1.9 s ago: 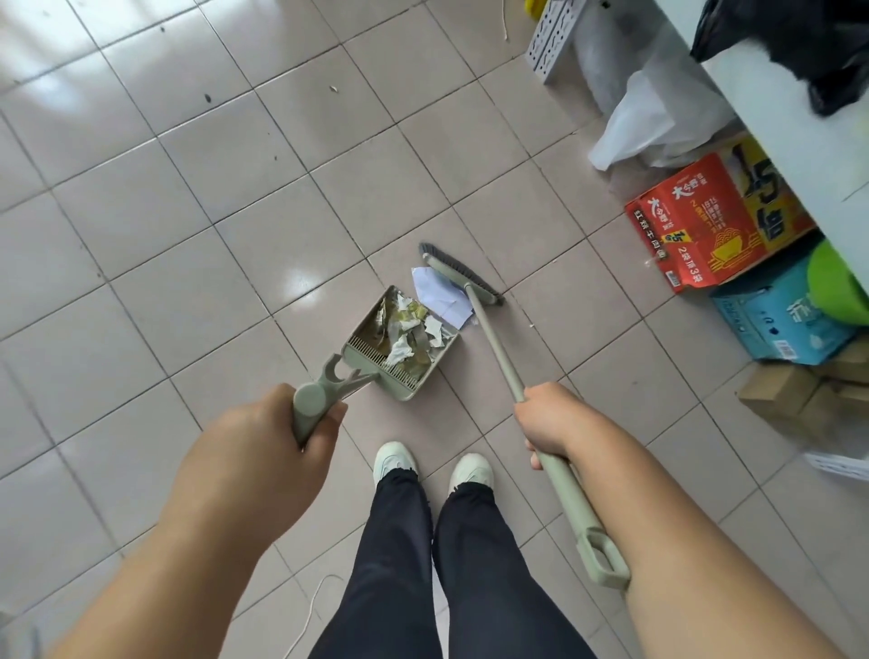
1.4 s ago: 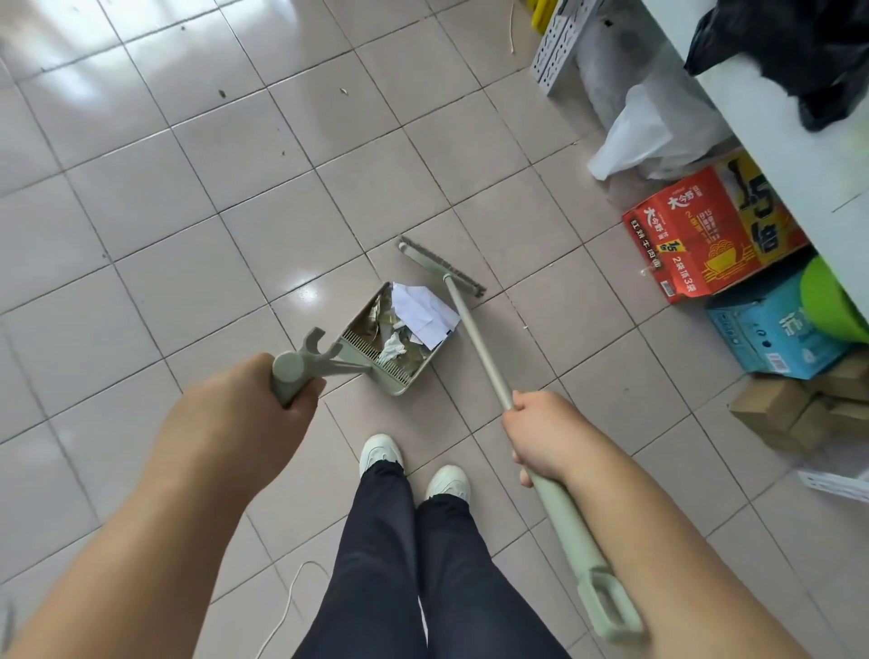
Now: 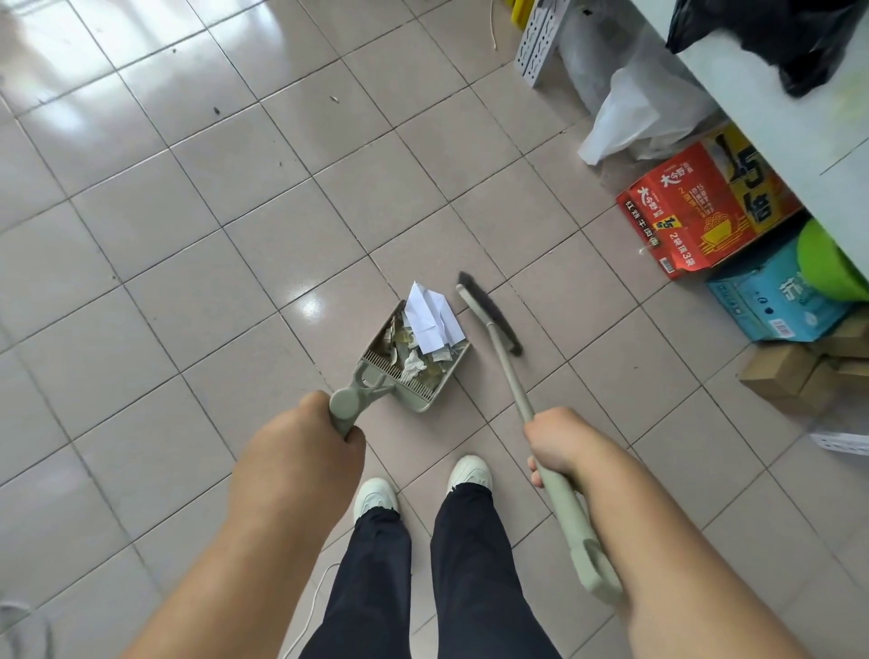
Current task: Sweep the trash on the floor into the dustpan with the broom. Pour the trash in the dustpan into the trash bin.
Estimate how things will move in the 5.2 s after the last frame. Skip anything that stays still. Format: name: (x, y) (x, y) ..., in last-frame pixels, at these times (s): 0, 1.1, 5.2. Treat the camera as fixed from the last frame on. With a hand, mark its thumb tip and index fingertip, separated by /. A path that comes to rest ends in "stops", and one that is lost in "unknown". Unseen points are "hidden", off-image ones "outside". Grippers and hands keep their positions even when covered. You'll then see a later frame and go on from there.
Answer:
gray-green broom: (513, 378) (445, 423) hidden
gray-green long-handled dustpan: (411, 357) (397, 375) hidden
white folded paper: (432, 319) (397, 359) hidden
pile of paper scraps and dry leaves: (411, 357) (384, 371) hidden
left hand: (340, 416)/(330, 426) (356, 436)/(350, 445) unknown
right hand: (537, 430)/(523, 437) (471, 478)/(457, 481) unknown

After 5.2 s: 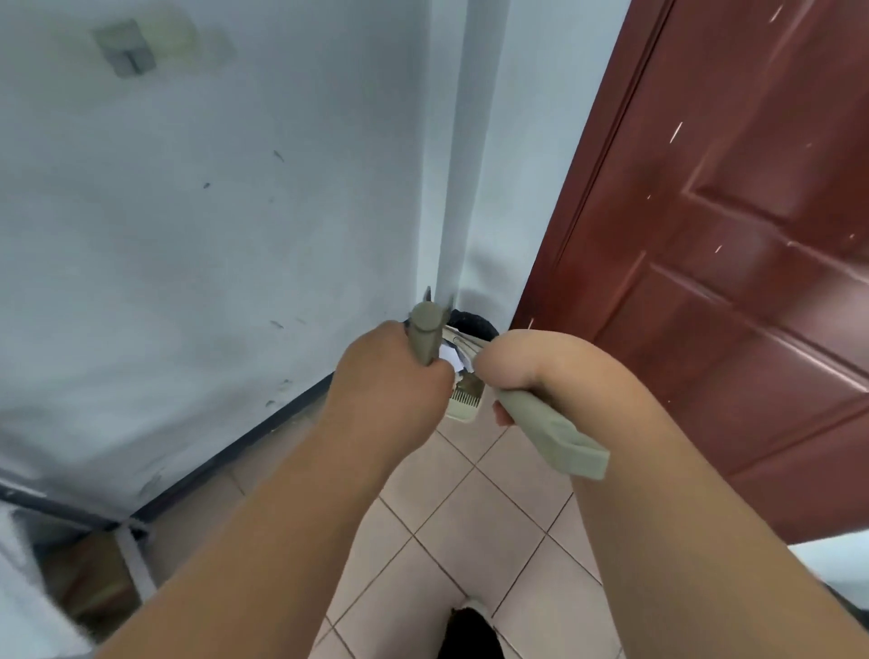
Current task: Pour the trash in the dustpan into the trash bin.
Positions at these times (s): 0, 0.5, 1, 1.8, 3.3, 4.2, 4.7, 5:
gray-green broom: hidden (517, 278) (517, 259) (526, 262) (545, 288) (560, 302) (563, 286) (565, 284)
gray-green long-handled dustpan: (459, 383) (496, 285) (503, 259) (494, 259) (486, 267) (499, 292) (490, 283) (488, 281)
white folded paper: (452, 357) (492, 284) (512, 246) (498, 247) (502, 266) (517, 299) (510, 292) (526, 294)
pile of paper scraps and dry leaves: hidden hidden hidden (501, 261) (490, 261) (505, 287) (499, 278) (500, 278)
left hand: (432, 358)/(422, 379) (493, 241)/(483, 249) (501, 234)/(494, 235) (505, 226)/(495, 237) (507, 305)/(503, 308) (515, 337)/(518, 342) (516, 337)/(517, 340) (515, 331)/(519, 331)

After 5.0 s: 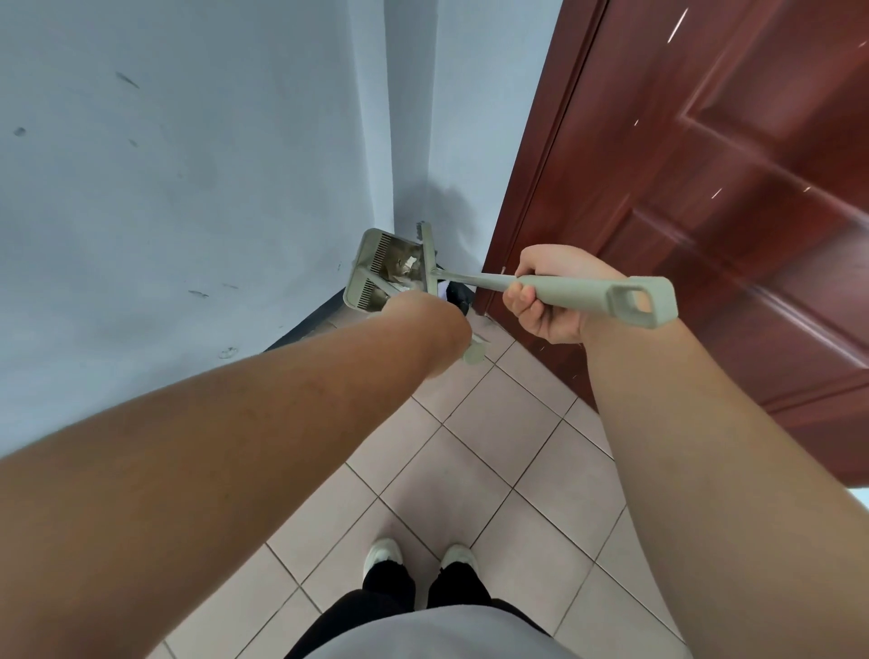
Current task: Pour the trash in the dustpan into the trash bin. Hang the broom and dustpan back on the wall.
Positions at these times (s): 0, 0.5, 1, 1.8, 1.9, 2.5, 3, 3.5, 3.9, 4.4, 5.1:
gray-green broom: (486, 281) (497, 289) (505, 289) (512, 304) (513, 305) (509, 293) (508, 297) (491, 279) (445, 242) (390, 147) (377, 55)
gray-green long-handled dustpan: (387, 273) (392, 280) (394, 279) (416, 281) (417, 280) (410, 258) (425, 267) (438, 253) (404, 267) (372, 204) (389, 166)
white folded paper: (440, 289) hidden hidden hidden hidden hidden hidden hidden hidden (409, 312) (409, 312)
pile of paper scraps and dry leaves: (405, 268) (417, 291) hidden hidden hidden hidden hidden hidden hidden (429, 309) (429, 309)
left hand: (422, 343)/(434, 337) (428, 355)/(434, 354) (458, 355)/(462, 348) (448, 360)/(454, 356) (446, 363)/(451, 361) (461, 323)/(468, 315) (421, 345)/(426, 346) (418, 270)/(420, 273) (393, 201)/(382, 199) (343, 127)/(325, 124) (331, 37)/(304, 29)
right hand: (518, 285)/(504, 289) (535, 294)/(522, 299) (544, 299)/(535, 303) (541, 318)/(538, 325) (542, 318)/(539, 324) (539, 308)/(530, 311) (532, 313)/(525, 315) (517, 294)/(502, 298) (463, 242)/(454, 241) (401, 103)/(390, 103) outside/(366, 7)

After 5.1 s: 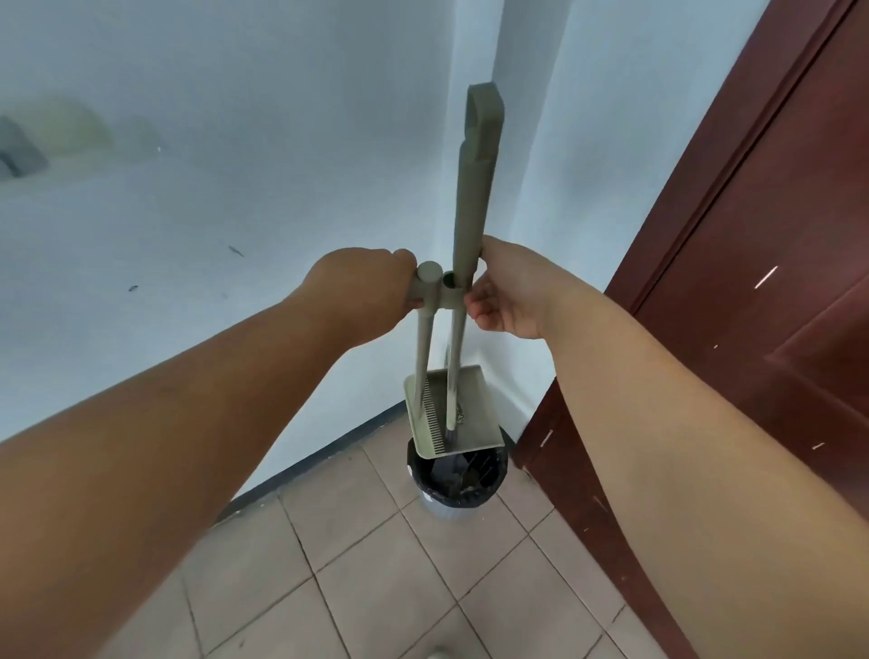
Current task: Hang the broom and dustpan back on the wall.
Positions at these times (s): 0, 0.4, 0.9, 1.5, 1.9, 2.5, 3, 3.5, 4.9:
gray-green broom: (459, 319) (381, 266) (142, 200) outside outside outside outside outside (61, 284)
gray-green long-handled dustpan: (451, 410) (414, 390) (187, 372) (83, 330) (99, 316) (88, 362) outside (23, 399) (68, 413)
left hand: (418, 287)/(394, 279) (330, 245)/(295, 236) (52, 189)/outside outside outside outside outside outside (63, 250)/(51, 245)
right hand: (461, 257)/(457, 284) (386, 259)/(386, 266) (141, 207)/(145, 207) outside outside outside outside outside (60, 268)/(58, 276)

